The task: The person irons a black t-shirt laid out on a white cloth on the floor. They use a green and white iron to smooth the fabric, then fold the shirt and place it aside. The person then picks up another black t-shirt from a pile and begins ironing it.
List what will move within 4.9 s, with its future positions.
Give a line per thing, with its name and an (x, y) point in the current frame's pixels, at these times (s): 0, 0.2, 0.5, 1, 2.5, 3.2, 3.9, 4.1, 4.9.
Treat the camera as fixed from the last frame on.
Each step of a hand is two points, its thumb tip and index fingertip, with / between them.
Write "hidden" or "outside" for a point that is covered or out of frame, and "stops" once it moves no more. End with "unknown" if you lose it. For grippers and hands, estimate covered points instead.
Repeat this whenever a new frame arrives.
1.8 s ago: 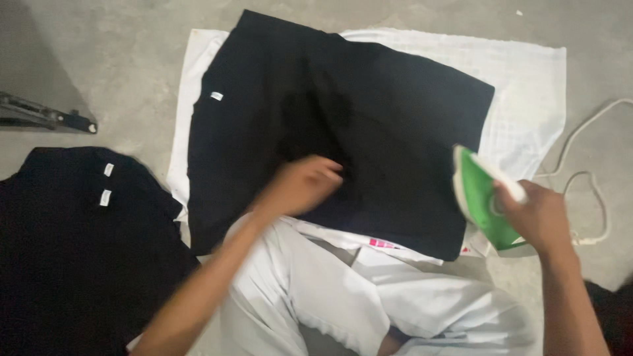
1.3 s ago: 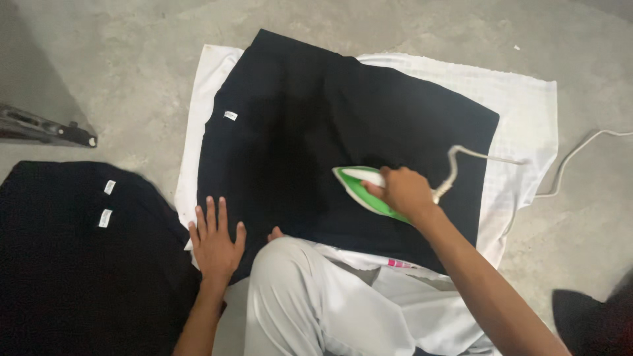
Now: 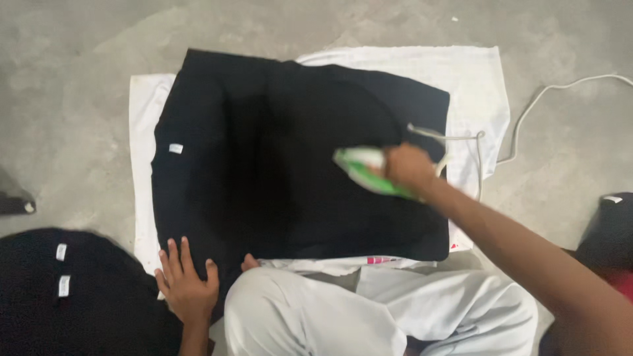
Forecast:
green and white iron: (374, 172) (419, 126) (410, 188) (389, 189) (250, 156) (200, 118) (223, 145) (202, 138) (173, 136)
right hand: (369, 165)/(387, 159) (408, 106)/(430, 118) (402, 177)/(422, 179) (383, 179)/(403, 178) (234, 137)/(261, 136) (170, 106)/(200, 100) (194, 129)/(225, 124) (173, 122)/(203, 116) (140, 120)/(167, 108)

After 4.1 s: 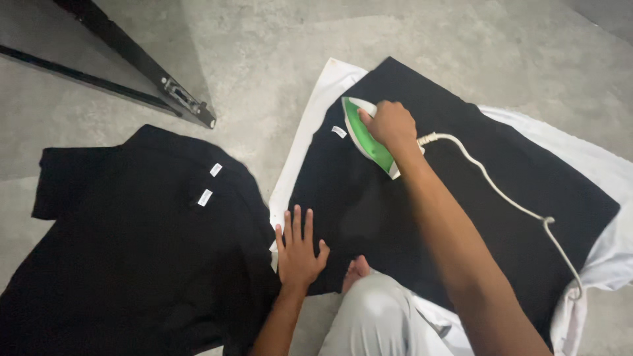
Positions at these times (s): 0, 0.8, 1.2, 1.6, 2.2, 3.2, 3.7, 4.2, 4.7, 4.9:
green and white iron: (370, 135) (347, 122) (350, 158) (336, 153) (349, 137) (349, 143) (351, 157) (384, 180) (442, 213) (441, 189)
right hand: (360, 112)/(380, 118) (334, 97)/(354, 97) (340, 147)/(360, 148) (321, 140)/(342, 144) (338, 116)/(359, 120) (335, 127)/(357, 130) (339, 142)/(359, 140) (379, 172)/(397, 172) (442, 208)/(456, 205) (439, 178)/(457, 182)

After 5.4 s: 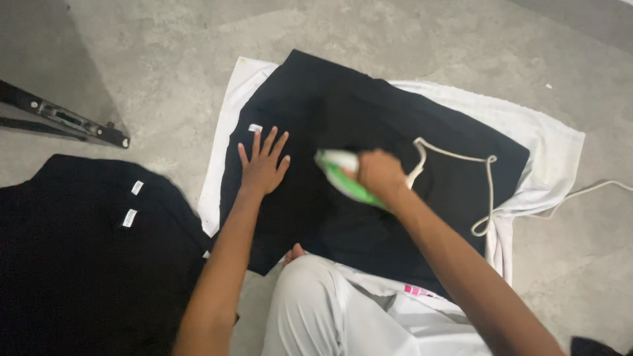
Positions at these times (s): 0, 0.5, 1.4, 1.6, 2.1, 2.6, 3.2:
green and white iron: (351, 177) (355, 161) (430, 227) (483, 208) outside outside (594, 191)
left hand: (287, 158)/(286, 135) (285, 155)/(285, 131) (287, 157)/(287, 133) (287, 159)/(288, 134) (291, 159)/(290, 134) (274, 150)/(258, 125) (232, 142)/(218, 139)
right hand: (343, 170)/(364, 167) (349, 151)/(366, 150) (434, 232)/(451, 234) (479, 200)/(496, 203) (628, 274)/outside (629, 224)/(611, 217) (574, 213)/(582, 213)

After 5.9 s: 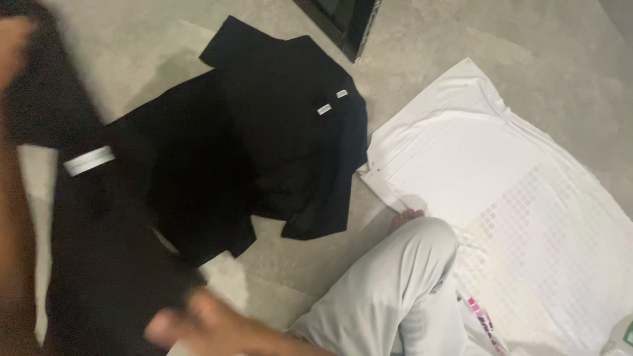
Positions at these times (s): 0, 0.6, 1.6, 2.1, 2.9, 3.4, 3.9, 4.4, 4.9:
black t-shirt: (94, 227) (236, 142) (249, 140) (233, 152) (239, 160) (232, 159) (232, 160) (229, 155) (230, 153)
left hand: (90, 31)/(53, 45) (318, 59)/(316, 39) (220, 45)/(215, 29) (165, 222)/(161, 216) (160, 218)/(152, 226) (79, 161)/(74, 180) (59, 152)/(42, 146) (263, 224)/(268, 205) (292, 223)/(295, 220)
right hand: (155, 316)/(179, 306) (356, 186)/(347, 194) (347, 211)/(369, 197) (267, 240)/(266, 223) (212, 263)/(211, 257) (215, 254)/(222, 238) (149, 303)/(180, 272) (295, 230)/(301, 223) (317, 213)/(339, 196)

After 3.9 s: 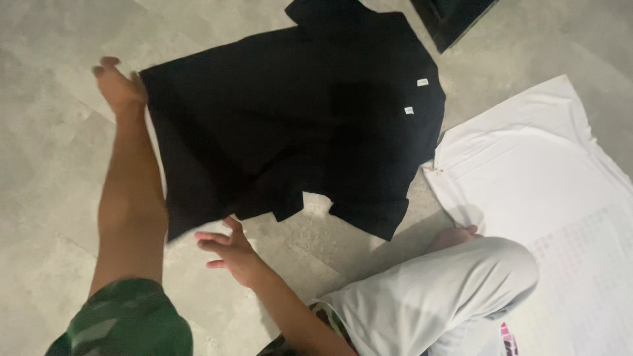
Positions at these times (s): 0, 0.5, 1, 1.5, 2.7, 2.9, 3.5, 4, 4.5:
black t-shirt: (292, 124) (293, 117) (297, 115) (298, 108) (329, 110) (329, 110) hidden hidden hidden
left hand: (131, 74)/(117, 64) (310, 194)/(318, 176) (343, 200)/(345, 198) (379, 50)/(395, 37) (433, 89)/(438, 60) (433, 163)/(437, 154) outside outside outside
right hand: (199, 242)/(224, 220) (338, 208)/(345, 203) (365, 196)/(391, 185) (384, 182)/(407, 180) (386, 197)/(403, 189) (432, 265)/(431, 248) outside outside outside

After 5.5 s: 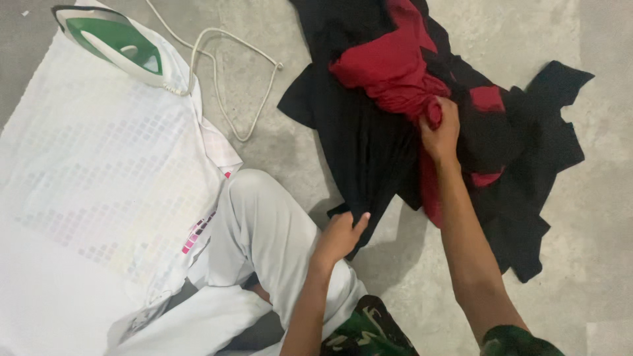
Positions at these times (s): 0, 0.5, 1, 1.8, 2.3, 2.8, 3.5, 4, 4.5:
black t-shirt: (356, 138) (350, 147) (349, 141) (355, 138) (322, 162) (269, 170) (284, 152) (301, 149) (280, 159)
red shirt: (398, 79) (407, 77) (399, 83) (399, 83) (409, 83) (395, 103) (389, 60) (380, 64) (380, 64)
left hand: (368, 215)/(357, 236) (314, 207)/(315, 231) (309, 152)/(322, 142) (327, 172)/(329, 160) (198, 250)/(196, 245) (179, 327)/(127, 283) (144, 269)/(125, 261) (268, 233)/(251, 199) (274, 243)/(279, 243)
right hand: (420, 115)/(431, 97) (441, 94)/(449, 87) (378, 195)/(373, 153) (436, 118)/(423, 121) (427, 127)/(427, 127) (410, 134)/(415, 139) (377, 102)/(390, 86) (346, 181)/(352, 179) (391, 139)/(390, 154)

